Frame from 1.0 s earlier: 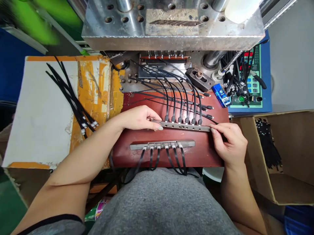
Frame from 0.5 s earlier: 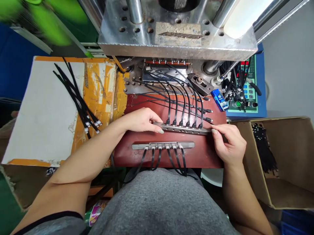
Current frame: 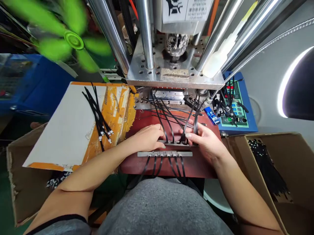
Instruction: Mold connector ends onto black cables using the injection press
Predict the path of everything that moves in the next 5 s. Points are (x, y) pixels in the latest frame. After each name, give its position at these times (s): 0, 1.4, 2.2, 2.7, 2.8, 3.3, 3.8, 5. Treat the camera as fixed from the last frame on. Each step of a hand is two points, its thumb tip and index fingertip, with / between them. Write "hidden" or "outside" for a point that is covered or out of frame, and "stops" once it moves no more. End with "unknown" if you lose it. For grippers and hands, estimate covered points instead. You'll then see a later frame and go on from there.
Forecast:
bunch of black cables: (174, 121) (155, 123) (177, 122) stops
bunch of black cables: (165, 168) (165, 168) (164, 166) (165, 142) (165, 138) (165, 121) (167, 121) (168, 120)
left hand: (166, 146)/(166, 140) (163, 142)/(165, 134) (145, 151)/(147, 148) unknown
right hand: (186, 135)/(185, 124) (172, 136)/(161, 126) (193, 153)/(187, 147) unknown

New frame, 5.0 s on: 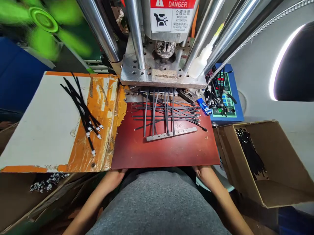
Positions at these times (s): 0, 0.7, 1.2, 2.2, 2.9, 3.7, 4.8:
slotted metal fixture bar: (172, 134) (172, 134) (172, 134) (151, 154) (161, 150) (162, 148) (153, 148)
bunch of black cables: (82, 108) (82, 108) (88, 113) (191, 182) (176, 179) (178, 168) (164, 164)
single black cable: (87, 134) (87, 134) (78, 139) (126, 130) (126, 130) (131, 127) (66, 220)
left hand: (128, 165)/(132, 162) (114, 154)/(105, 147) (82, 161)/(82, 151) unknown
right hand: (193, 167)/(189, 166) (148, 151)/(146, 144) (110, 128)/(110, 126) (172, 156)/(168, 157) (167, 157)/(162, 157) (176, 151)/(170, 151) (174, 150)/(170, 146)

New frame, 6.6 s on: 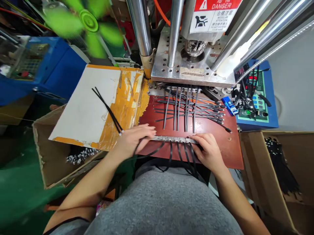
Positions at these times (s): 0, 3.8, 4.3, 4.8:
single black cable: (150, 153) (157, 150) stops
right hand: (192, 143)/(190, 138) (204, 64)/(201, 64) (204, 63)/(203, 62) (210, 82)/(209, 78)

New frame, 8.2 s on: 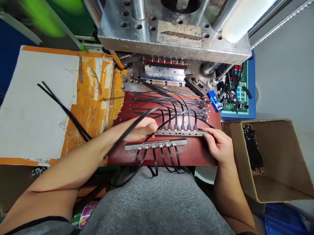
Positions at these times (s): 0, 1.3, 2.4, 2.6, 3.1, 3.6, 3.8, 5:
slotted metal fixture bar: (181, 133) (182, 133) (164, 131) stops
bunch of black cables: (174, 109) (175, 107) (171, 114) (178, 124) (165, 130) (152, 106) (151, 103) (102, 120)
left hand: (157, 125)/(156, 134) (157, 133)/(156, 133) (176, 130)/(175, 130) (177, 135)/(170, 141) (170, 134)/(171, 128) (140, 113)/(138, 105) (125, 115)/(121, 101) (145, 138)/(149, 138)
right hand: (205, 135)/(201, 130) (203, 131)/(201, 124) (178, 128)/(184, 133) (190, 133)/(189, 137) (209, 132)/(203, 132) (175, 114)/(167, 112) (175, 108)/(173, 108) unknown

